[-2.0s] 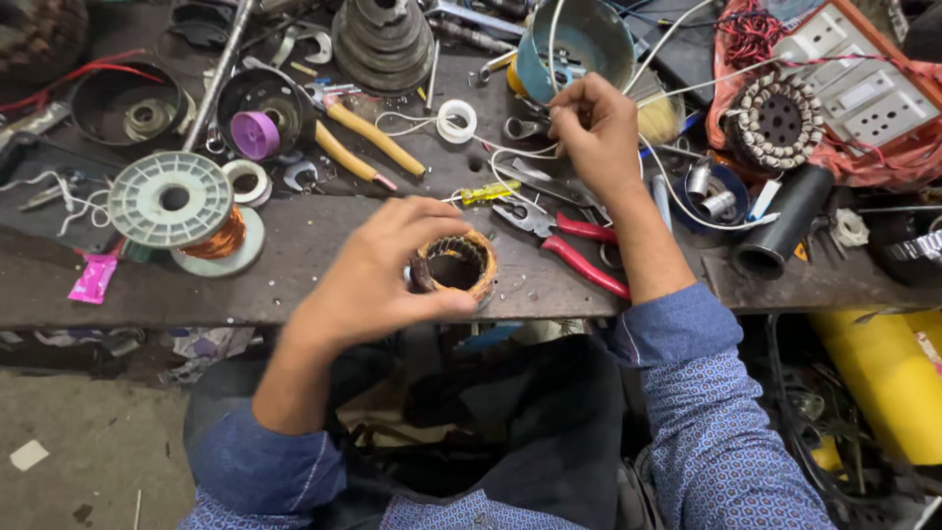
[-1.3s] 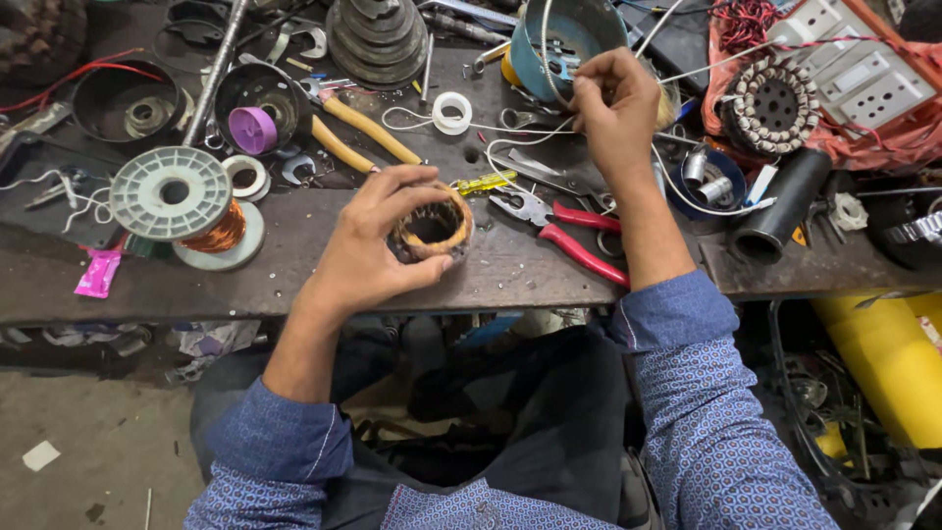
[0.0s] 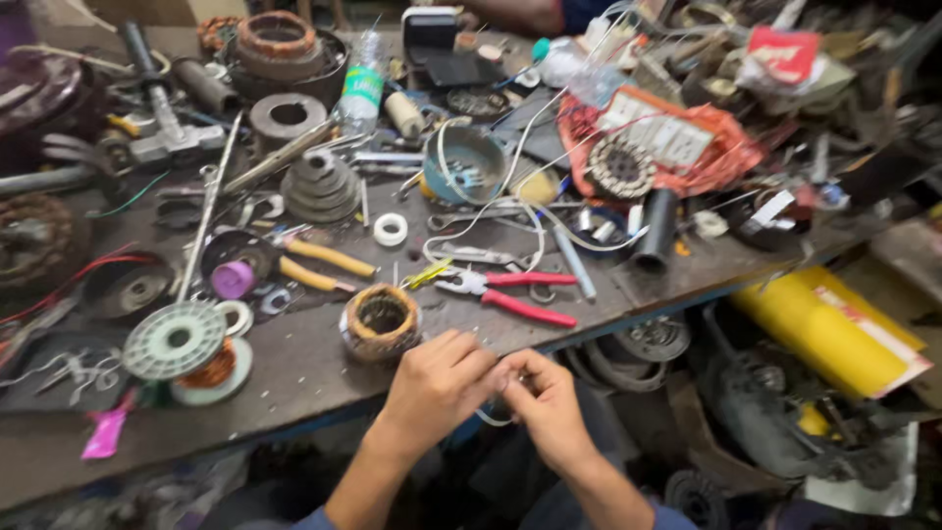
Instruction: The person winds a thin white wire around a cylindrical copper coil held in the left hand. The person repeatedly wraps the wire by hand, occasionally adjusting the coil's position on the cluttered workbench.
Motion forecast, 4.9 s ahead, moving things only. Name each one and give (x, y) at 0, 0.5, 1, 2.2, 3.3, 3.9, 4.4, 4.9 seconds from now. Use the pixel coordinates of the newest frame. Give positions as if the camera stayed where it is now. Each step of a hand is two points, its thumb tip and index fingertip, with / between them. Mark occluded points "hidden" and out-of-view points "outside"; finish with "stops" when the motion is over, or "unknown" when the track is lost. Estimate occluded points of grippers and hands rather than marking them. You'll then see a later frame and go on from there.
thin white wire: (493, 420) (481, 390) (459, 368) (444, 371) (445, 383) (436, 358) stops
left hand: (504, 372)/(490, 364) (472, 342)/(462, 341) (421, 310)/(400, 302) (421, 321)/(417, 307) (399, 320)/(394, 307) (404, 336)/(390, 336) stops
right hand: (501, 380)/(498, 379) (487, 322)/(487, 319) (475, 294)/(475, 296) (463, 317)/(464, 312) (476, 339)/(481, 338) (442, 376)/(449, 375) (452, 364)/(459, 365) (440, 376)/(444, 377)

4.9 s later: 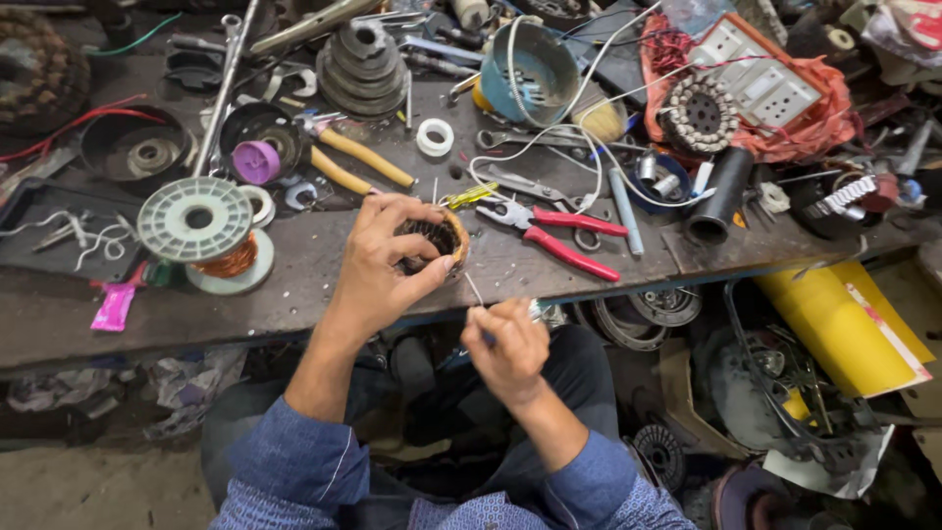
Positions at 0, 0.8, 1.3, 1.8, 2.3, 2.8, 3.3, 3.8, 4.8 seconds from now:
thin white wire: (475, 291) (476, 284) (475, 283) (462, 274) (460, 279) (465, 282) (454, 287) (450, 286) (463, 274)
left hand: (444, 265)/(431, 261) (449, 261)/(435, 255) (450, 261)/(439, 261) (454, 263)/(443, 255) (455, 258)/(446, 247) (439, 238)/(433, 232) (437, 226)/(430, 225) (304, 175)/(304, 177) (400, 267)/(390, 263)
right hand: (471, 310)/(478, 312) (471, 306)/(473, 294) (468, 308)/(471, 298) (459, 287)/(462, 277) (456, 287)/(457, 274) (471, 285)/(476, 257) (466, 303)/(464, 286) (472, 315)/(469, 308) (538, 268)/(527, 288)

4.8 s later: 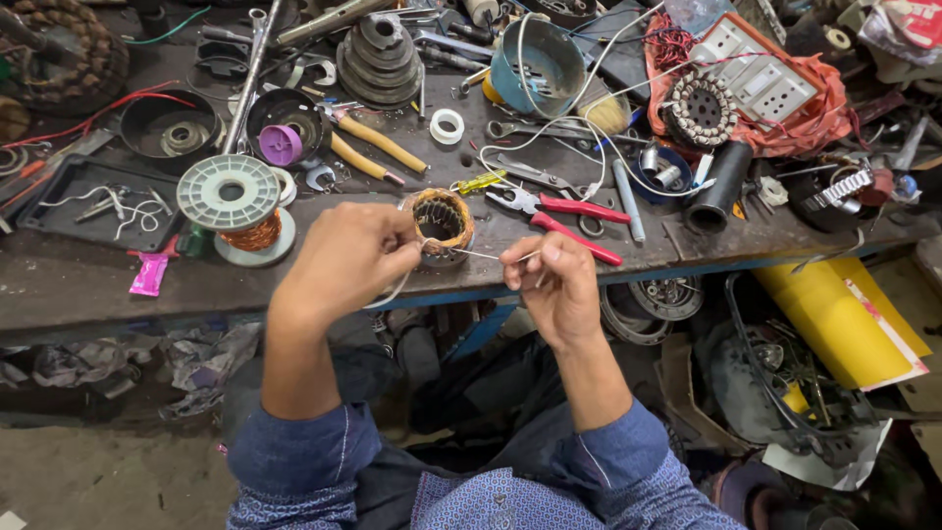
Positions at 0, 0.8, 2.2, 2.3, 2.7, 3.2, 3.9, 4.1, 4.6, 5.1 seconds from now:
thin white wire: (478, 255) (467, 236) (449, 235) (457, 241) (436, 272) (445, 262) (452, 267) (452, 266) (452, 267) (449, 275)
left hand: (420, 246)/(410, 243) (430, 240)/(427, 241) (437, 216)/(436, 209) (455, 217)/(455, 210) (461, 222)/(452, 214) (451, 198)/(446, 196) (453, 243)/(443, 233) (455, 244)/(451, 233) (448, 220)/(447, 208) (455, 227)/(457, 217)
right hand: (551, 250)/(540, 269) (521, 197)/(518, 178) (465, 242)/(459, 231) (466, 244)/(461, 235) (459, 234)/(466, 230) (466, 232)/(463, 226) (471, 229)/(465, 225) (467, 232)/(471, 229) (470, 239)/(476, 234) (463, 248)/(470, 245)

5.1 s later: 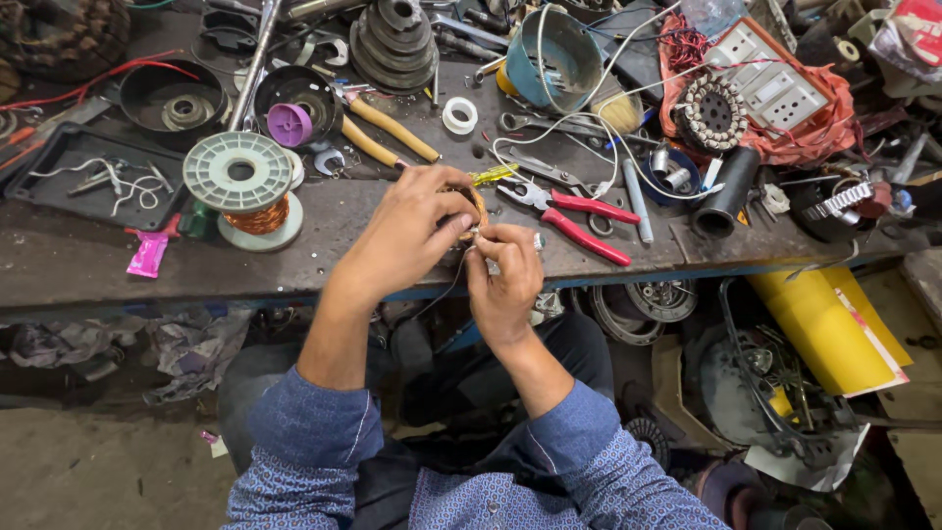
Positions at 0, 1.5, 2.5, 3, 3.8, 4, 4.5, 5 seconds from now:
cylindrical copper coil stator: (461, 211) (458, 213) (464, 220) (478, 221) (476, 210) (477, 213) (482, 212) (486, 211)
thin white wire: (458, 272) (468, 251) (452, 258) (461, 256) (445, 265) (441, 253) (454, 239) (460, 232)
left hand: (467, 224)/(469, 214) (451, 214)/(448, 201) (445, 192)/(437, 179) (467, 289)/(436, 270) (455, 241)/(427, 241) (449, 235)/(425, 241) (456, 247)/(449, 232) (457, 242)/(445, 230)
right hand: (472, 246)/(482, 243) (472, 258)/(475, 250) (464, 238)/(467, 232) (469, 235)/(476, 227) (461, 227)/(468, 227) (495, 189)/(488, 186) (484, 218)/(469, 209) (483, 208)/(473, 204)

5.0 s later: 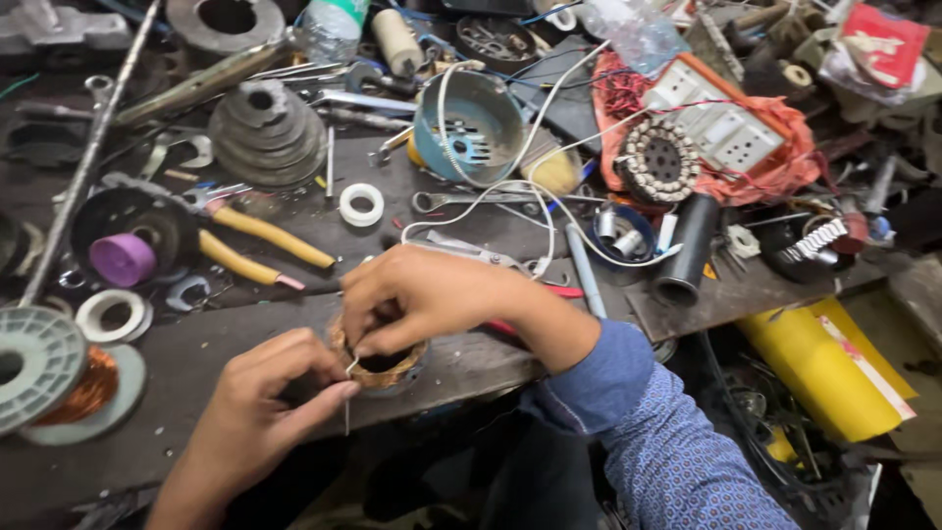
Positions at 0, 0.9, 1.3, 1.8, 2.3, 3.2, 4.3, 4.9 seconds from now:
thin white wire: (349, 386) (316, 373) (310, 397) (312, 395) (356, 363) (340, 384) (341, 380) (327, 375)
left hand: (351, 391)/(334, 379) (311, 355)/(296, 345) (317, 366)/(282, 364) (306, 362)/(288, 348) (356, 369)/(343, 368) (352, 351)/(352, 344) (348, 397)/(333, 388) (308, 357)/(322, 377)
right hand: (370, 357)/(359, 350) (369, 347)/(363, 341) (359, 353)/(357, 351) (373, 365)/(364, 366) (361, 353)/(357, 340) (380, 216)/(384, 204) (377, 362)/(363, 358) (366, 353)/(348, 334)

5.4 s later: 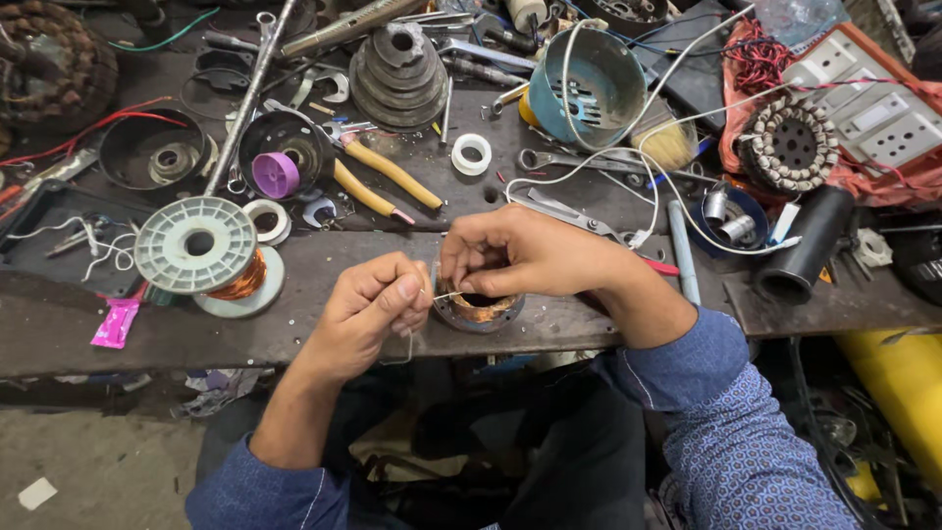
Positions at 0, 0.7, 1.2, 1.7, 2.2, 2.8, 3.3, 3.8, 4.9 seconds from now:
thin white wire: (419, 312) (433, 293) (432, 296) (417, 325) (434, 307) (407, 299) (404, 322) (408, 329) (429, 327)
left hand: (410, 282)/(407, 309) (442, 304)/(431, 279) (440, 298)/(435, 282) (432, 292)/(430, 290) (426, 313)/(409, 306) (413, 292)/(396, 288) (422, 286)/(410, 283) (435, 280)/(431, 272) (427, 301)/(418, 297)
right hand: (465, 292)/(450, 280) (457, 294)/(447, 276) (455, 302)/(449, 283) (450, 302)/(448, 286) (463, 304)/(452, 298) (466, 307)/(453, 301) (453, 291)/(442, 286) (439, 297)/(436, 283) (447, 296)/(437, 289)

